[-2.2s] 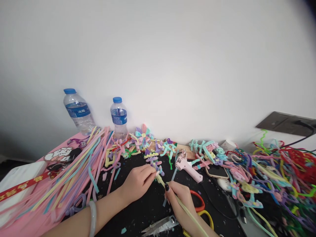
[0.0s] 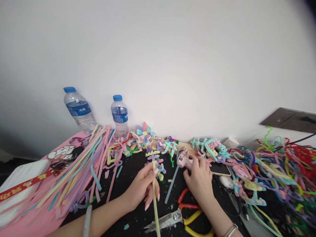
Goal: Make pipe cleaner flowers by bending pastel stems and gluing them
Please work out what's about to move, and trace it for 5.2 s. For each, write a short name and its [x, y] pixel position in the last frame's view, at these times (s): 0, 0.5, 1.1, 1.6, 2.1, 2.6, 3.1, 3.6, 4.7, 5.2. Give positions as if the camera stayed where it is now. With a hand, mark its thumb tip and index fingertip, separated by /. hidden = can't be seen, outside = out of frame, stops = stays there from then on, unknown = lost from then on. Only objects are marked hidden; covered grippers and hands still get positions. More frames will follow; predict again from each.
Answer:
pale yellow pipe cleaner: [155, 199] [159, 205] [156, 202] [156, 201] [156, 201] [154, 200] [149, 199] [147, 198] stops
pink hot glue gun: [186, 161] [196, 157] [189, 166] [187, 166] [186, 170] [184, 175] [179, 176] [189, 170] stops
left hand: [158, 168]/[158, 176] [166, 184]/[164, 192] [162, 174]/[160, 182] [162, 174]/[160, 182] [161, 173]/[160, 182] [161, 172]/[160, 181] [158, 171]/[159, 176] stops
right hand: [189, 169]/[190, 157] [192, 160]/[191, 159] [183, 170]/[183, 172] [181, 171]/[182, 174] [179, 175]/[178, 174] [176, 178]/[176, 174] [179, 173]/[176, 169] [181, 172]/[181, 172] [179, 173]/[177, 166] [180, 172]/[178, 165]

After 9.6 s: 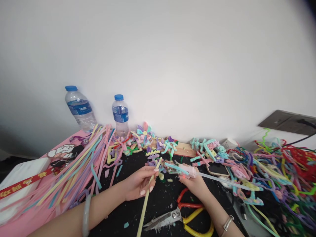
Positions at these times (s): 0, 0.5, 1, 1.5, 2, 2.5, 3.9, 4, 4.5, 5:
pale yellow pipe cleaner: [147, 196] [147, 196] [147, 196] [147, 196] [144, 196] [144, 196] [148, 207] stops
pink hot glue gun: [185, 170] [185, 170] [185, 170] [186, 169] [194, 161] [186, 161] [188, 163] stops
left hand: [158, 170]/[158, 176] [158, 170]/[158, 176] [158, 170]/[158, 176] [158, 170]/[158, 175] [158, 170]/[158, 177] [158, 170]/[158, 178] [164, 197]/[160, 208] [164, 197]/[160, 208] [164, 196]/[160, 207] [164, 194]/[160, 206]
right hand: [178, 175]/[176, 171] [177, 175]/[176, 173] [177, 174]/[177, 174] [178, 174]/[177, 174] [188, 162]/[186, 158] [190, 167]/[190, 157] [171, 178]/[171, 193] [170, 178]/[173, 194] [168, 180]/[174, 192] [170, 178]/[174, 191]

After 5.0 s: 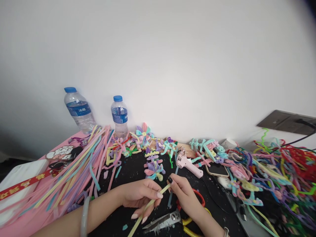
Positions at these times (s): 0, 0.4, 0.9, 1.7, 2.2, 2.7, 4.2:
left hand: [162, 195]/[159, 207] [162, 196]/[158, 208] [162, 197]/[158, 207] [162, 197]/[159, 208] [162, 199]/[157, 211] [162, 200]/[156, 212] [161, 184]/[160, 193]
right hand: [169, 179]/[173, 192] [168, 181]/[172, 193] [168, 181]/[174, 192] [169, 181]/[170, 196] [167, 184]/[171, 197] [165, 187]/[169, 200] [190, 166]/[189, 159]

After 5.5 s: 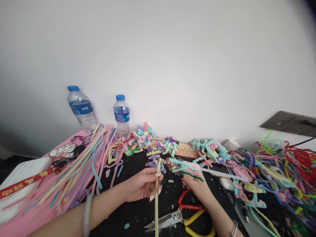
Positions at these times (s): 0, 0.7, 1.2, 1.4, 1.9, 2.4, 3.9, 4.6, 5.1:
right hand: [181, 173]/[178, 165] [180, 174]/[177, 166] [180, 173]/[178, 172] [179, 174]/[177, 171] [180, 173]/[177, 171] [180, 175]/[177, 168] stops

